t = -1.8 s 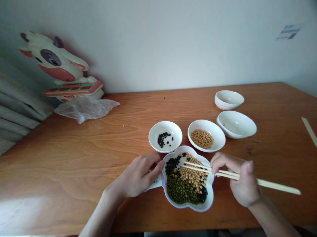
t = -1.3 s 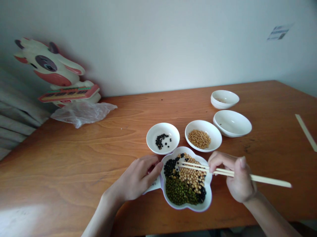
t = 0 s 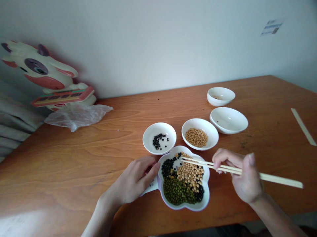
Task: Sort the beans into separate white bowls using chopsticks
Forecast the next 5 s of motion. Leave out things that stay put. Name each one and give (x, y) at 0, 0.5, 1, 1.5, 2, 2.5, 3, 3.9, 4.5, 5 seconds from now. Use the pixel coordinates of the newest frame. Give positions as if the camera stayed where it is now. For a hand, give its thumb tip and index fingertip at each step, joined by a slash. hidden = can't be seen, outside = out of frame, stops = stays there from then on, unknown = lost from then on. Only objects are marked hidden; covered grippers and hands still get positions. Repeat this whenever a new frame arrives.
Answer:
pair of wooden chopsticks: (240, 171) (234, 169) (238, 157) (242, 162) (230, 167) (234, 170) (246, 169) (244, 171) (229, 172) (263, 163)
black bean: hidden (180, 158) (173, 145) hidden hidden hidden hidden hidden hidden hidden
yellow soybean: hidden hidden hidden hidden hidden hidden hidden hidden (176, 161) (196, 144)
right hand: (253, 154)/(218, 173) (240, 153)/(213, 172) (257, 135)/(214, 158) (264, 141)/(217, 162) (235, 152)/(208, 169) (239, 155)/(211, 170) (273, 154)/(226, 169) (256, 154)/(218, 170) (232, 158)/(206, 174) (312, 149)/(246, 161)

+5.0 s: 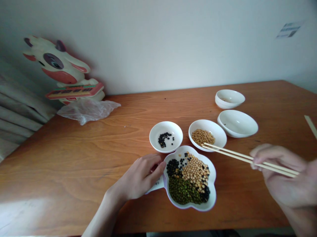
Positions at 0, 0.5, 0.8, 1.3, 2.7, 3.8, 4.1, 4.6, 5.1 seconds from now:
pair of wooden chopsticks: (275, 169) (260, 177) (250, 183) (239, 180) (241, 180) (243, 178) (244, 179) (241, 178) (247, 176)

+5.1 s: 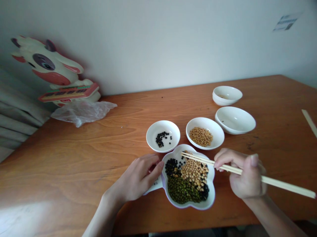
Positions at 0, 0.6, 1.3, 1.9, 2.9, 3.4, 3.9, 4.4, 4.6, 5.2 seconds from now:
pair of wooden chopsticks: (245, 173) (289, 165) (251, 183) (242, 171) (239, 175) (247, 164) (242, 175) (235, 173) (236, 174) (237, 175)
yellow soybean: (182, 153) (206, 134) hidden hidden hidden hidden hidden hidden hidden hidden
right hand: (251, 156)/(216, 171) outside/(258, 157) (276, 166)/(230, 184) (271, 155)/(224, 171) (262, 161)/(222, 178) (280, 143)/(226, 165) (265, 162)/(223, 175) (251, 161)/(216, 171) (251, 162)/(216, 173) (250, 161)/(218, 174)

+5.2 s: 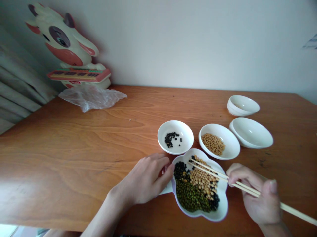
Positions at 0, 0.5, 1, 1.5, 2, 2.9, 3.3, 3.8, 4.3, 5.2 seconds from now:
pair of wooden chopsticks: (257, 194) (262, 194) (267, 178) (270, 198) (263, 200) (261, 193) (258, 194) (272, 191) (272, 178) (260, 191)
black bean: hidden hidden hidden hidden hidden hidden (188, 167) (190, 161) hidden hidden
right hand: (276, 182)/(231, 187) (289, 185)/(235, 189) (310, 165)/(239, 168) (305, 187)/(243, 191) (285, 189)/(233, 193) (291, 181)/(232, 189) (279, 183)/(230, 191) (310, 178)/(244, 187) (315, 163)/(243, 170) (278, 178)/(230, 184)

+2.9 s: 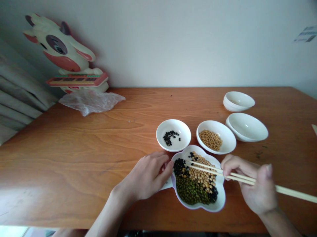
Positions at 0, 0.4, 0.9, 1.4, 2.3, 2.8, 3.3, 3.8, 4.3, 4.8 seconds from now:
pair of wooden chopsticks: (255, 182) (253, 184) (264, 180) (264, 168) (255, 181) (254, 182) (251, 180) (268, 180) (270, 169) (267, 187)
black bean: hidden (187, 164) (189, 158) hidden hidden hidden hidden hidden hidden hidden
right hand: (280, 169)/(229, 181) (271, 172)/(227, 184) (298, 165)/(239, 178) (301, 151)/(238, 163) (271, 168)/(228, 177) (271, 167)/(227, 177) (263, 164)/(224, 176) (296, 164)/(239, 174) (309, 152)/(240, 163) (289, 173)/(237, 181)

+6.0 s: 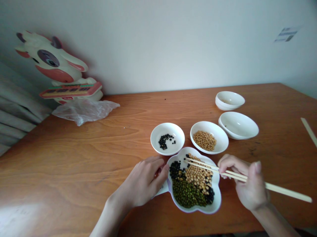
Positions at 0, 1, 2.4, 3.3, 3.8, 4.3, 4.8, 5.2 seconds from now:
pair of wooden chopsticks: (247, 179) (245, 163) (259, 181) (259, 184) (251, 183) (255, 176) (250, 175) (253, 180)
black bean: (185, 159) (173, 140) hidden hidden hidden hidden hidden hidden
right hand: (260, 163)/(222, 178) (276, 143)/(221, 160) (292, 170)/(235, 181) (288, 173)/(234, 183) (271, 170)/(227, 181) (284, 162)/(232, 175) (276, 162)/(227, 174) (274, 168)/(228, 178)

